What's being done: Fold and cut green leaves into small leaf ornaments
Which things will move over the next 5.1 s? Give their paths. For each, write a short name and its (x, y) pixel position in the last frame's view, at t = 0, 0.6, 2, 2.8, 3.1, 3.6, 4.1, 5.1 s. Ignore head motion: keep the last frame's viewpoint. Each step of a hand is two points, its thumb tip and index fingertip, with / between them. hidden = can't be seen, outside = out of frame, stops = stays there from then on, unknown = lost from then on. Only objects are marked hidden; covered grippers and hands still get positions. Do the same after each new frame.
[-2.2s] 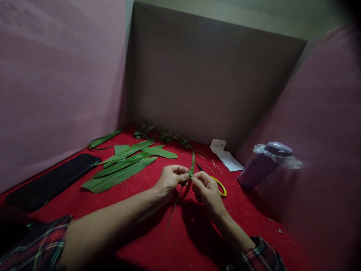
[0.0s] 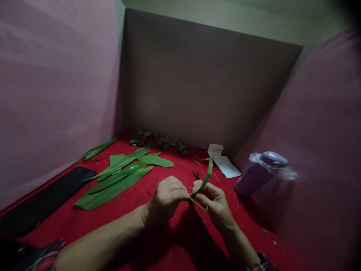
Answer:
left hand: (185, 197)/(193, 203) (187, 195)/(193, 196) (185, 192)/(191, 194) (179, 187)/(188, 189) (183, 192)/(191, 193) (186, 194)/(193, 196) (184, 193)/(191, 196) (185, 190)/(190, 194)
right hand: (196, 194)/(195, 194) (197, 199)/(195, 201) (200, 197)/(198, 197) (201, 194)/(200, 197) (201, 196)/(200, 196) (202, 200)/(202, 193) (200, 205)/(195, 199) (209, 212)/(209, 209)

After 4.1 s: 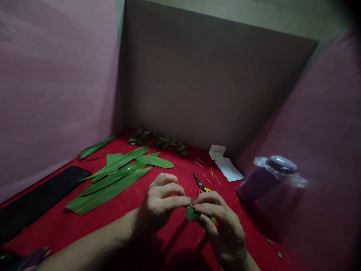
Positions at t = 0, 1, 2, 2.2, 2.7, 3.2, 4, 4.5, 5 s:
folded green leaf strip: (192, 210) (196, 208) (193, 202) (195, 204) (194, 205) (195, 204) (192, 207) (191, 201) (187, 195)
left hand: (183, 201)/(191, 204) (184, 197)/(189, 201) (180, 196)/(188, 196) (181, 196)/(188, 198) (181, 198)/(189, 201) (181, 197)/(190, 198) (187, 202)/(194, 204) (187, 198)/(189, 202) (183, 190)/(183, 193)
right hand: (201, 215)/(195, 211) (210, 226)/(210, 221) (202, 211)/(200, 204) (204, 218)/(207, 208) (201, 225)/(207, 205) (207, 216)/(206, 212) (196, 219)/(200, 203) (198, 211)/(194, 211) (197, 215)/(194, 212)

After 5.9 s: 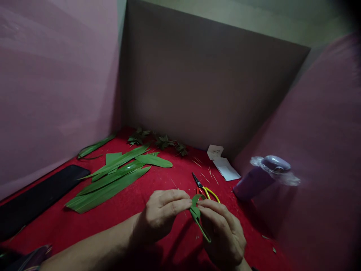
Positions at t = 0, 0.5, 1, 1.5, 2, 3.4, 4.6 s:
folded green leaf strip: (195, 207) (191, 207) (191, 207) (193, 202) (189, 199) (187, 204) (190, 200)
left hand: (182, 208)/(194, 206) (178, 204)/(190, 207) (180, 204)/(190, 207) (192, 202)/(189, 206) (193, 202)/(188, 202) (192, 197)/(185, 203) (190, 190)/(187, 202)
right hand: (205, 215)/(199, 211) (203, 218)/(195, 211) (201, 216)/(193, 211) (200, 207)/(197, 209) (193, 200)/(193, 209) (191, 200)/(192, 210) (197, 196)/(197, 206)

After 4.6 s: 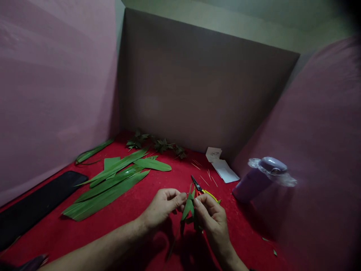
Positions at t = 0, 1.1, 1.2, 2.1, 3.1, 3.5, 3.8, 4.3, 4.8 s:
folded green leaf strip: (189, 204) (191, 202) (190, 203) (189, 203) (189, 203) (188, 204) (187, 206) (183, 200) (183, 203)
left hand: (189, 194)/(186, 207) (192, 201)/(191, 214) (193, 204)/(190, 214) (192, 199)/(186, 210) (190, 198)/(185, 209) (188, 195)/(186, 205) (189, 196)/(187, 204) (184, 189)/(183, 198) (186, 193)/(183, 202)
right hand: (196, 200)/(196, 210) (197, 199)/(196, 208) (197, 200)/(196, 209) (195, 200)/(194, 209) (194, 199)/(194, 208) (195, 199)/(196, 208) (192, 202)/(193, 212) (190, 207)/(187, 205) (187, 206)/(189, 217)

